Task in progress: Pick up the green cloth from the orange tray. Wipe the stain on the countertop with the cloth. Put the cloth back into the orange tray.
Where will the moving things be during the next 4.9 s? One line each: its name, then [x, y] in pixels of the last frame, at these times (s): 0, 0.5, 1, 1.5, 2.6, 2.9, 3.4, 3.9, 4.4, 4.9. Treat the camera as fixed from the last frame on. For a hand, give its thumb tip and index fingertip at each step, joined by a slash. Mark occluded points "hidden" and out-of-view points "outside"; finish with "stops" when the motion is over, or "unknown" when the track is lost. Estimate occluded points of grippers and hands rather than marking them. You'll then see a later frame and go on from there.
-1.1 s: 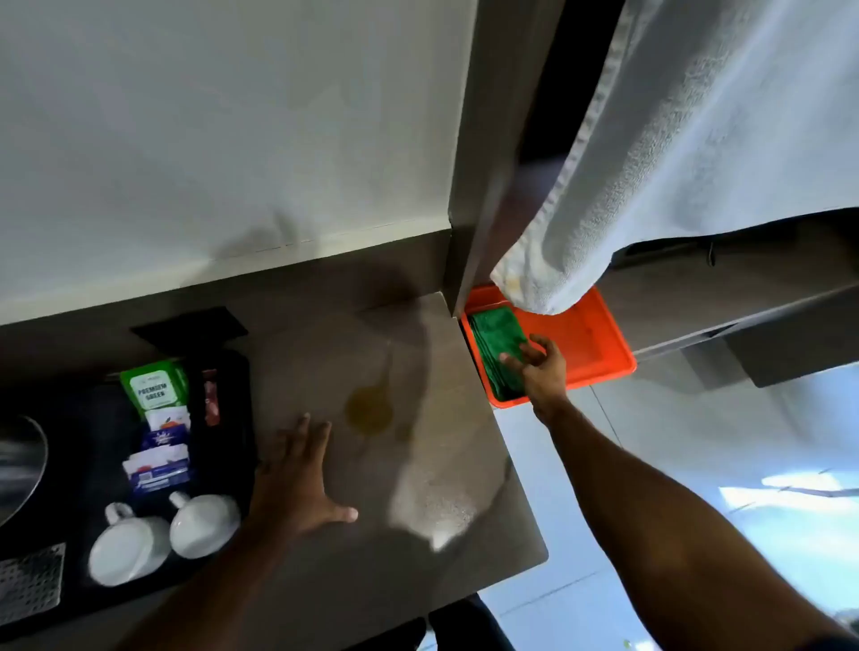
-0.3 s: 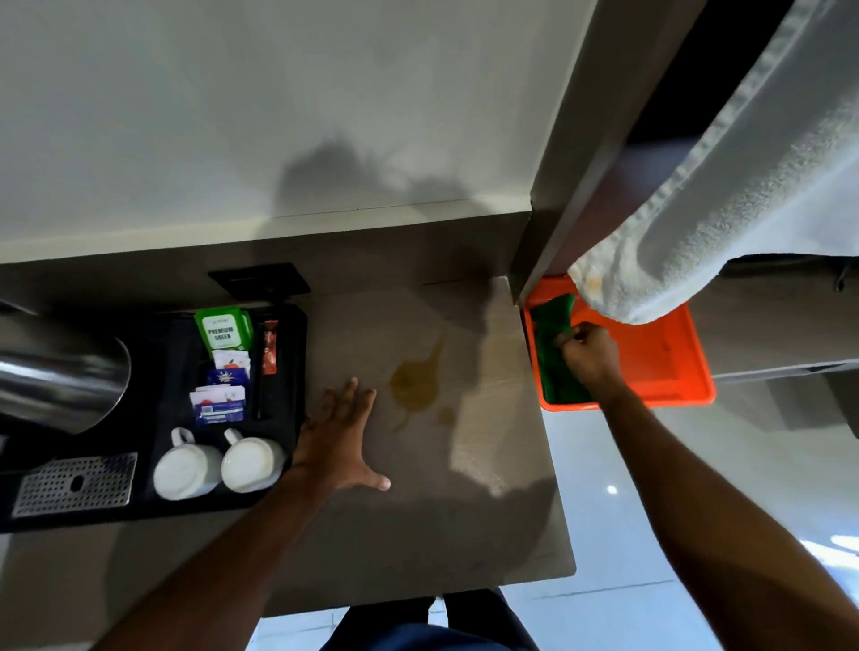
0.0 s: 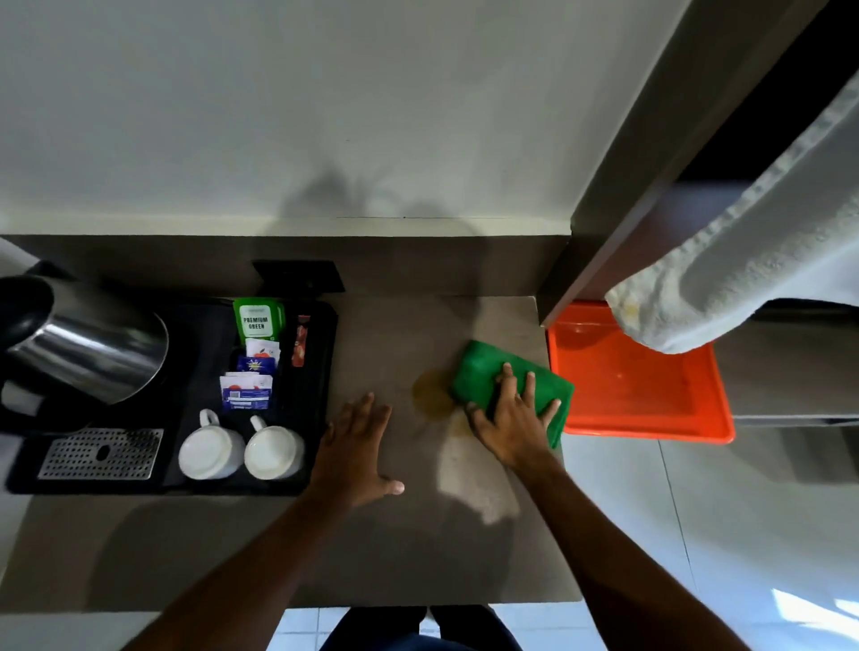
green cloth: [511, 389] [457, 342] [433, 348] [475, 363] [445, 481] [493, 378] [458, 435] [480, 557] [586, 443] [590, 377]
left hand: [404, 485]/[385, 401] [395, 519]/[379, 462] [390, 524]/[376, 465] [381, 528]/[372, 471] [362, 519]/[359, 476] [363, 518]/[358, 472] [374, 527]/[371, 478] [372, 533]/[368, 491] [508, 444]/[491, 395] [528, 429]/[500, 372]
right hand: [472, 402]/[501, 374] [421, 354]/[425, 329] [412, 371]/[406, 344] [447, 382]/[446, 351] [409, 514]/[406, 471] [459, 394]/[463, 361] [420, 459]/[426, 421] [486, 642]/[481, 586] [620, 441]/[604, 405] [618, 379]/[624, 351]

